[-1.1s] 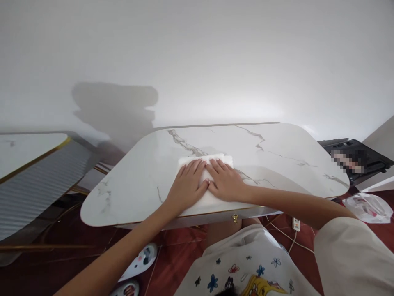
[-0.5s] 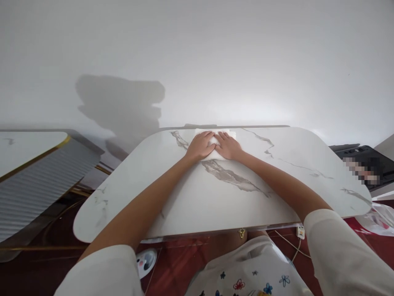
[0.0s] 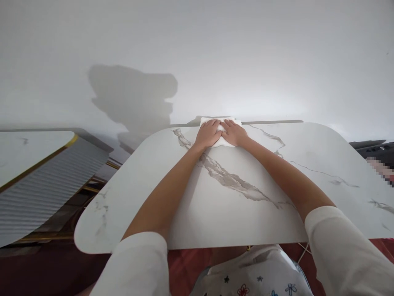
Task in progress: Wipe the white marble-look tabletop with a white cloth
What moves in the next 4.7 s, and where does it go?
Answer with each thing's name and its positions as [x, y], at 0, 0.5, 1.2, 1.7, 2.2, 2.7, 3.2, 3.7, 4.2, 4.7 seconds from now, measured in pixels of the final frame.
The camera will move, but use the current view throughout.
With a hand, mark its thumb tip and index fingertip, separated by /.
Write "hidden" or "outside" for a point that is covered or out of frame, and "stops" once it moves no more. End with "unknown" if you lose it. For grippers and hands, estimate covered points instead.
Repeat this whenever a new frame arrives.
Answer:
folded white cloth: [220, 132] [235, 128] [228, 159] [216, 206] [241, 192] [241, 143] [239, 129] [250, 132] [247, 163] [250, 209]
left hand: [219, 130]/[222, 122] [233, 127]/[237, 120] [227, 159]/[230, 145] [215, 206]/[220, 181] [241, 193]/[243, 172] [241, 143]/[242, 133] [242, 128]/[243, 121] [251, 131]/[252, 123] [248, 164]/[249, 149] [250, 209]/[248, 185]
right hand: [223, 131]/[221, 122] [237, 128]/[236, 119] [232, 161]/[230, 147] [218, 212]/[216, 184] [244, 195]/[240, 173] [243, 145]/[240, 132] [244, 129]/[241, 120] [253, 132]/[250, 123] [252, 166]/[248, 150] [258, 214]/[251, 189]

